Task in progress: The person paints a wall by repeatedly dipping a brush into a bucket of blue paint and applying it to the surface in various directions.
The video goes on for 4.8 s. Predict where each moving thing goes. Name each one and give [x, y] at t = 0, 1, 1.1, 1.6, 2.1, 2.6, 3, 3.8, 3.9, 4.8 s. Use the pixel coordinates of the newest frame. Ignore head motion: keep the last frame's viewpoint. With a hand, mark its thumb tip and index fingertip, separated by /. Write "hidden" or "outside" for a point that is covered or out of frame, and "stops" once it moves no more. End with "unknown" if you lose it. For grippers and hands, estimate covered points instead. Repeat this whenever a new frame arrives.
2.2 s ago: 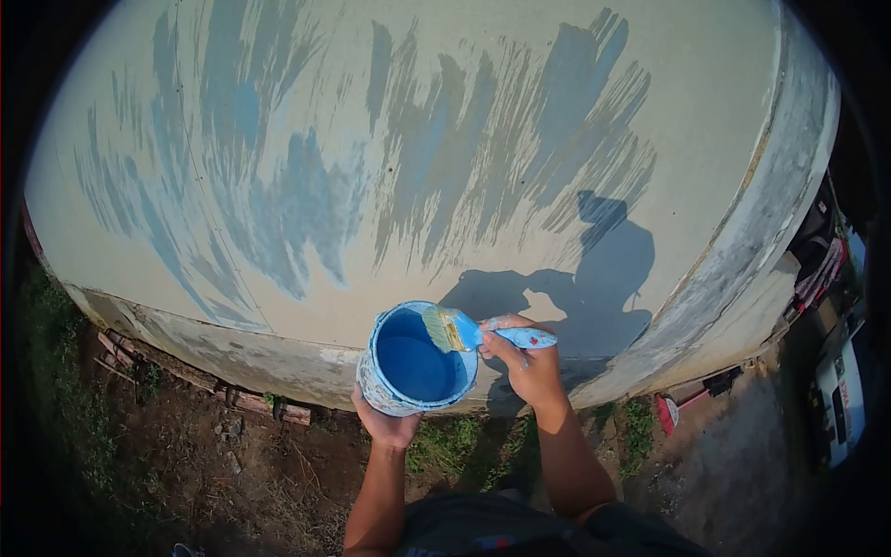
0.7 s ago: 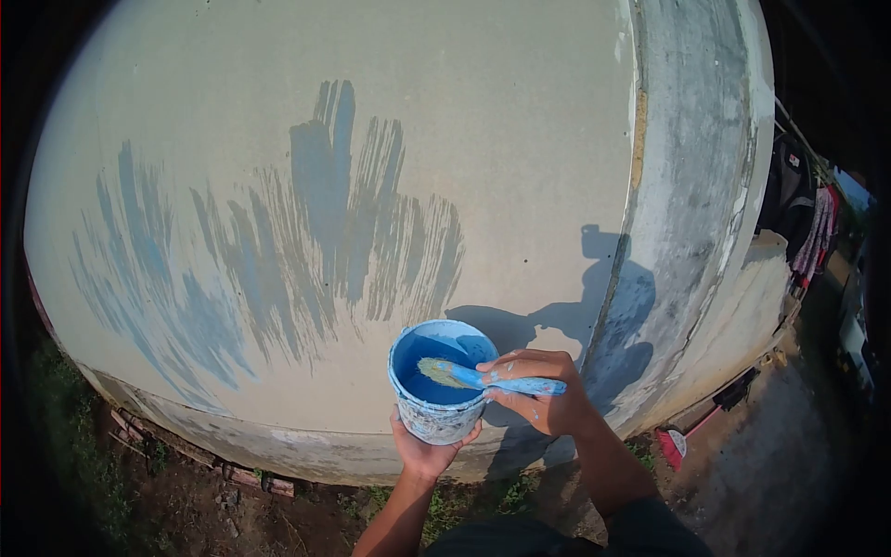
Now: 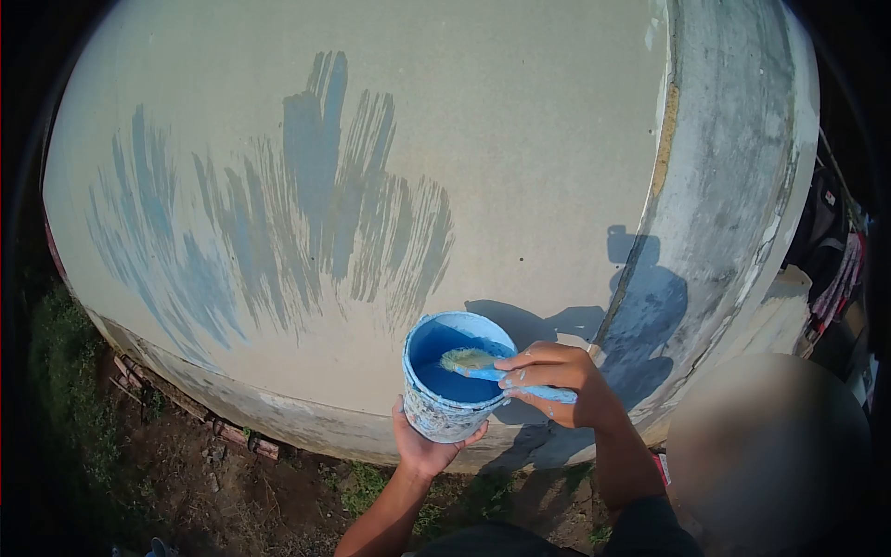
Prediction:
paint-splattered plastic bucket: [457, 375] [443, 353] [427, 361] [415, 379] [470, 384] [468, 390] [475, 397] [449, 387] [437, 391] [408, 396]
blue-handled paintbrush: [497, 372] [520, 261] [521, 287] [563, 237] [644, 148] [597, 325] [605, 309] [548, 363] [537, 373] [507, 351]
left hand: [407, 391]/[456, 376] [390, 380]/[446, 356] [378, 384]/[435, 361] [369, 402]/[427, 379] [419, 399]/[475, 383] [418, 406]/[474, 388] [424, 412]/[478, 396] [400, 408]/[456, 388] [395, 413]/[452, 392] [366, 417]/[421, 397]
right hand: [512, 396]/[506, 382] [537, 275]/[522, 262] [542, 313]/[523, 295] [568, 270]/[563, 259] [645, 188]/[644, 170] [611, 348]/[604, 338] [613, 333]/[607, 324] [556, 383]/[545, 376] [548, 392]/[538, 386] [523, 370]/[510, 356]

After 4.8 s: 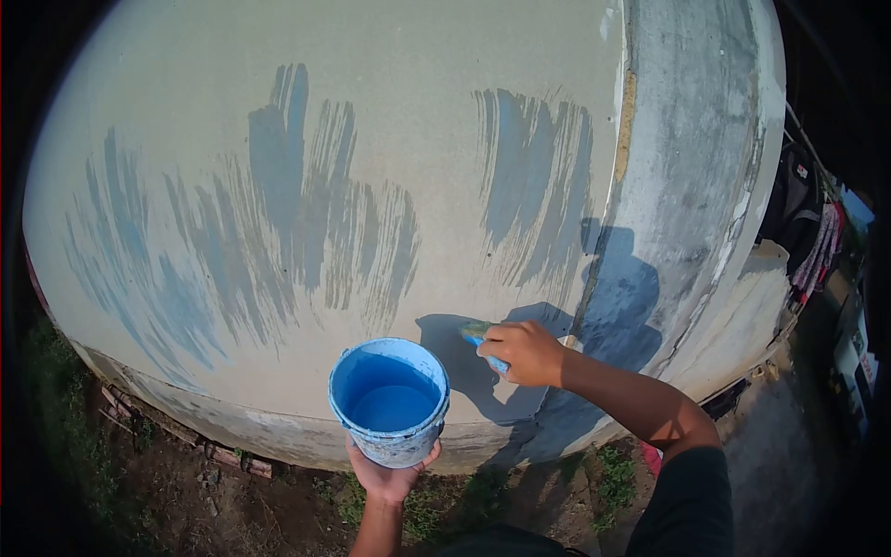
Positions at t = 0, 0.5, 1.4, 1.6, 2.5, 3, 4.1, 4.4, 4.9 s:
paint-splattered plastic bucket: [390, 400] [378, 408] [381, 419] [380, 427] [412, 433] [401, 432] [410, 419] [413, 417] [418, 411]
blue-handled paintbrush: [483, 347] [462, 288] [451, 358] [459, 335] [455, 413] [443, 413] [465, 411] [475, 405] [463, 403]
left hand: [350, 424]/[402, 399] [340, 431]/[388, 405] [332, 436]/[370, 410] [358, 438]/[400, 417] [344, 447]/[379, 419] [329, 445]/[360, 416] [353, 439]/[392, 416] [358, 437]/[396, 413] [366, 429]/[409, 409]
right hand: [501, 365]/[486, 351] [467, 311]/[462, 312] [459, 370]/[454, 363] [467, 350]/[464, 337] [459, 416]/[460, 408] [439, 413]/[443, 410] [474, 418]/[475, 406] [484, 414]/[489, 399] [474, 414]/[474, 403]

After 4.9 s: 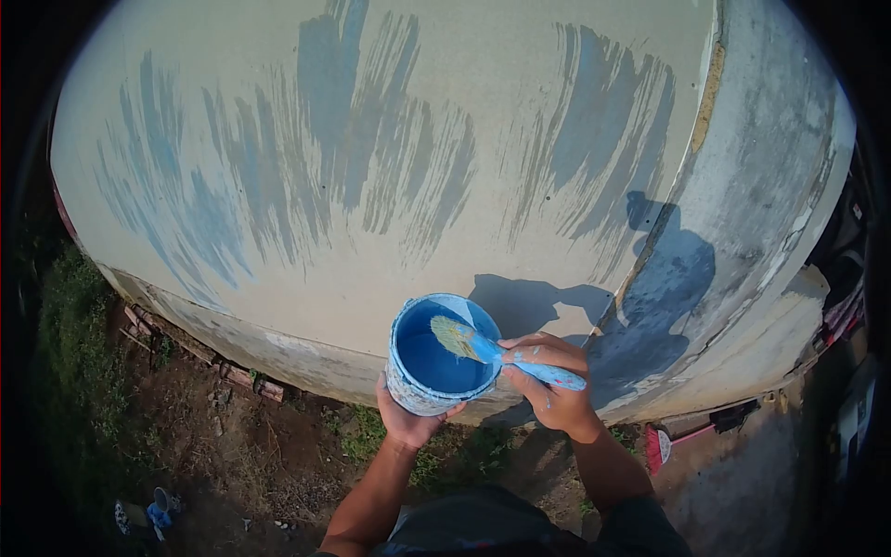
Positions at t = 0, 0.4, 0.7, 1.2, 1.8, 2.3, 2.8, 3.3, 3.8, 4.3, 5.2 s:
paint-splattered plastic bucket: [443, 354] [437, 354] [432, 354] [436, 356] [442, 358] [398, 380] [378, 387] [365, 389] [366, 391] [376, 387] [335, 359]
blue-handled paintbrush: [497, 354] [476, 346] [468, 339] [478, 341] [491, 223] [465, 311] [486, 227] [462, 360] [511, 286] [498, 317] [447, 263]
right hand: [506, 368]/[509, 356] [487, 365]/[488, 348] [477, 360]/[475, 344] [486, 358]/[490, 344] [499, 233]/[502, 219] [476, 326]/[470, 315] [494, 249]/[489, 239] [466, 377]/[457, 371] [507, 318]/[500, 306] [501, 338]/[491, 327] [449, 295]/[440, 281]

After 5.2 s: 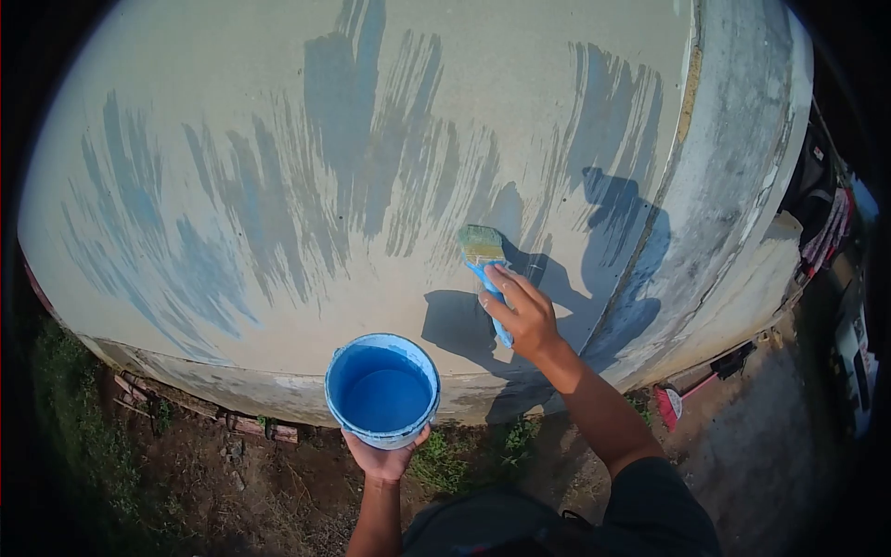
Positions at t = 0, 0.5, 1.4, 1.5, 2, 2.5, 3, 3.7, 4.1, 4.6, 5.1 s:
paint-splattered plastic bucket: [383, 390] [352, 376] [321, 386] [319, 387] [311, 399] [326, 384] [348, 381] [385, 375] [419, 372] [457, 372] [428, 381]
blue-handled paintbrush: [489, 274] [448, 343] [435, 298] [447, 289] [482, 307] [509, 306] [502, 225] [601, 259] [583, 339] [590, 314] [486, 365]
left hand: [343, 409]/[387, 381] [308, 394]/[347, 371] [287, 404]/[329, 386] [285, 405]/[326, 386] [276, 416]/[312, 394] [289, 399]/[327, 377] [307, 392]/[352, 375] [342, 386]/[391, 373] [371, 382]/[422, 366] [390, 375]/[427, 356] [357, 388]/[388, 363]
right hand: [494, 304]/[486, 293] [456, 361]/[445, 352] [431, 313]/[432, 311] [449, 304]/[450, 303] [482, 312]/[485, 310] [514, 314]/[515, 312] [512, 235]/[515, 231] [610, 262]/[615, 262] [593, 339]/[591, 339] [624, 305]/[625, 290] [490, 365]/[490, 360]

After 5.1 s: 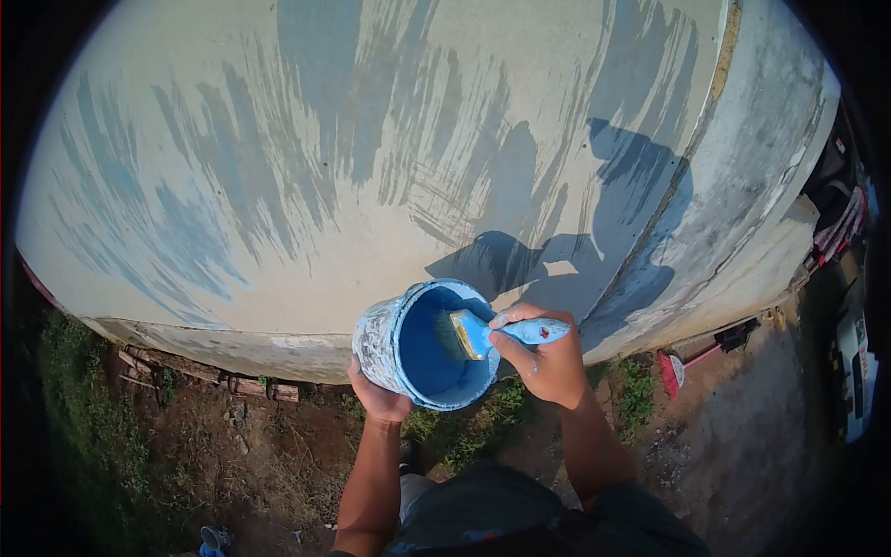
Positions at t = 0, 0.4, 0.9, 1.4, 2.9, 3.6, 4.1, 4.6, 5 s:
paint-splattered plastic bucket: [426, 344] [420, 344] [450, 345] [466, 338] [485, 328] [504, 346] [505, 333] [480, 350] [469, 344]
blue-handled paintbrush: [490, 334] [485, 346] [526, 334] [523, 345] [577, 345] [579, 359] [601, 263] [589, 306] [615, 222]
left hand: [349, 354]/[383, 325] [340, 355]/[375, 326] [384, 357]/[422, 333] [402, 347]/[447, 326] [431, 334]/[482, 322] [444, 350]/[493, 337] [443, 337]/[489, 321] [415, 352]/[461, 333] [416, 354]/[461, 335]
right hand: [495, 334]/[496, 328] [485, 349]/[489, 340] [548, 334]/[548, 324] [522, 367]/[523, 355] [610, 369]/[588, 355] [591, 396]/[587, 377] [608, 279]/[599, 282] [586, 315]/[586, 327] [616, 245]/[619, 250]

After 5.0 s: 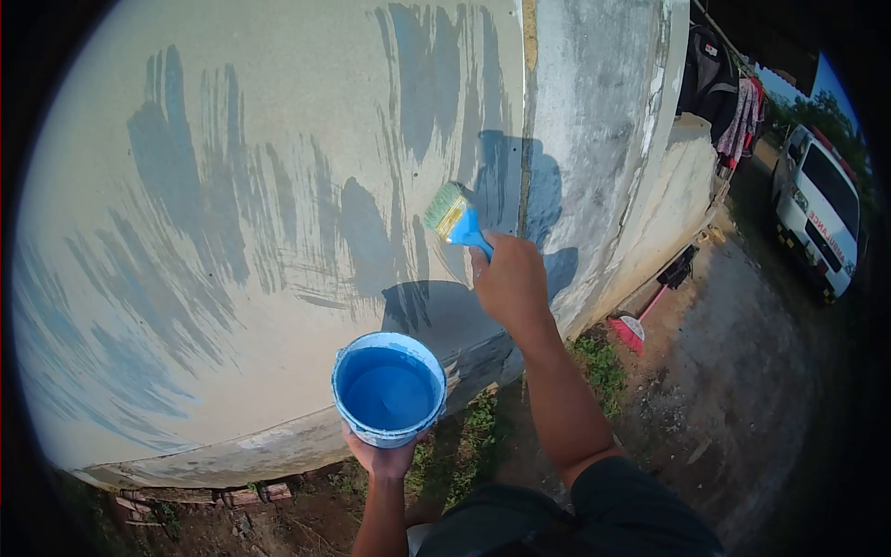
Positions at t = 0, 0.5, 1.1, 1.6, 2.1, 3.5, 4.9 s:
paint-splattered plastic bucket: [388, 390] [387, 388] [399, 382] [394, 388] [377, 404] [358, 417] [300, 437]
blue-handled paintbrush: [468, 231] [506, 277] [511, 301] [489, 303] [460, 296] [438, 288] [280, 445]
left hand: [344, 415]/[379, 384] [342, 410]/[376, 380] [346, 405]/[383, 375] [350, 409]/[378, 385] [343, 423]/[369, 401] [316, 444]/[349, 411] [247, 437]/[270, 416]
right hand: [475, 252]/[482, 255] [509, 290]/[516, 304] [515, 308]/[523, 316] [490, 310]/[499, 322] [461, 311]/[467, 318] [446, 297]/[456, 312] [291, 457]/[294, 442]

